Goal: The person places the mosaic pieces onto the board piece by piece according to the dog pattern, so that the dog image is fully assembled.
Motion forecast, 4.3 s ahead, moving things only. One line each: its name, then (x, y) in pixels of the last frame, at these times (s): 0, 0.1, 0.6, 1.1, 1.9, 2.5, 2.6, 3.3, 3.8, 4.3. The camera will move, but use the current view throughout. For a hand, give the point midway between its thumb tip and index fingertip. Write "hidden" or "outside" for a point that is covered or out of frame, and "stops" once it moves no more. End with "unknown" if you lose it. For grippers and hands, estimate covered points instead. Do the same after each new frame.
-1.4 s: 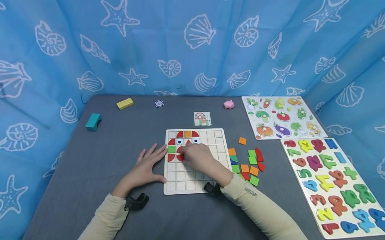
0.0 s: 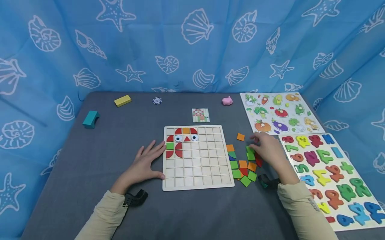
red quarter-circle tile: (256, 147) (256, 147) (256, 147) (257, 147) (253, 147) (253, 146) (253, 145) (202, 143) (195, 145) (195, 145)
right hand: (252, 143) (258, 145) (260, 147) (260, 147) (254, 147) (256, 147) (256, 147) (205, 146) (198, 146) (236, 145)

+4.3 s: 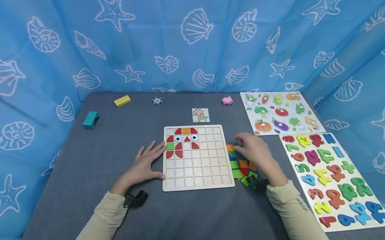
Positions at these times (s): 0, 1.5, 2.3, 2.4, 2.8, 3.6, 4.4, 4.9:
red quarter-circle tile: hidden (259, 156) (257, 151) (245, 149) (203, 151) (191, 153) (196, 152) (195, 152)
right hand: (236, 145) (263, 156) (257, 152) (246, 151) (204, 152) (192, 154) (198, 154) (202, 152)

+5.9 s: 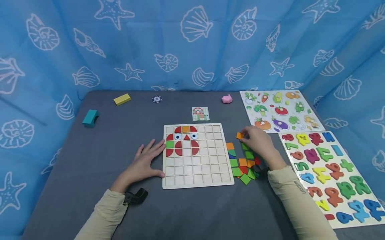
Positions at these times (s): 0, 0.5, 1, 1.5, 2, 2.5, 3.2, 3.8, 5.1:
orange square tile: (240, 135) (197, 147) (187, 151) stops
light green square tile: (245, 147) (245, 147) (245, 147) (246, 146) (246, 146) (205, 152) (187, 160) stops
light green square tile: (250, 155) (250, 155) (250, 155) (250, 155) (250, 155) (250, 155) (250, 155) (250, 154) (189, 169)
right hand: (244, 138) (203, 149) (191, 153) (221, 145) (247, 147) (207, 154) (190, 161) (243, 152) (189, 171)

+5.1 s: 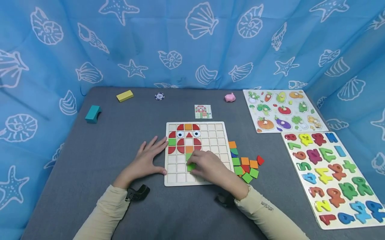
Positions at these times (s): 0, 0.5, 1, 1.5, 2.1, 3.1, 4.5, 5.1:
light green square tile: (236, 161) (236, 161) (236, 161) (236, 161) (225, 163) (191, 176) stops
orange square tile: (232, 145) (232, 145) (232, 145) (232, 145) (232, 145) (232, 145) (232, 144) (222, 148)
right hand: (192, 169) (192, 164) (214, 159) (242, 162) (230, 166) (196, 178) (235, 143) (227, 151)

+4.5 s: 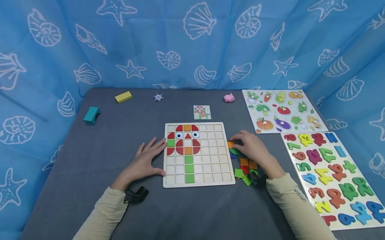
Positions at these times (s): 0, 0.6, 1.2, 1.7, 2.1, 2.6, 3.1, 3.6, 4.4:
orange square tile: (231, 145) (221, 149) (198, 159) stops
orange square tile: (244, 162) (244, 162) (244, 162) (244, 162) (244, 162) (244, 160) (215, 161) (199, 168) (199, 168)
right hand: (234, 144) (226, 152) (202, 160) (220, 155) (246, 162) (248, 161) (220, 162) (203, 169) (234, 160)

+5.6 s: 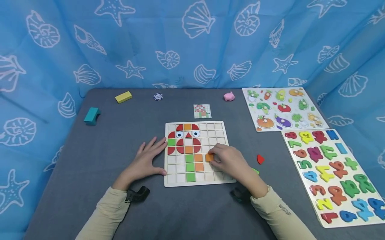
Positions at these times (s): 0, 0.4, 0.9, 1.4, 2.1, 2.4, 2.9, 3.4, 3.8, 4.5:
light green square tile: hidden hidden (239, 171) (237, 159) stops
orange square tile: hidden hidden hidden (240, 170) (215, 166) (208, 166) stops
right hand: (214, 158) (212, 158) (244, 177) (242, 174) (217, 168) (210, 167) (216, 164) (241, 150) stops

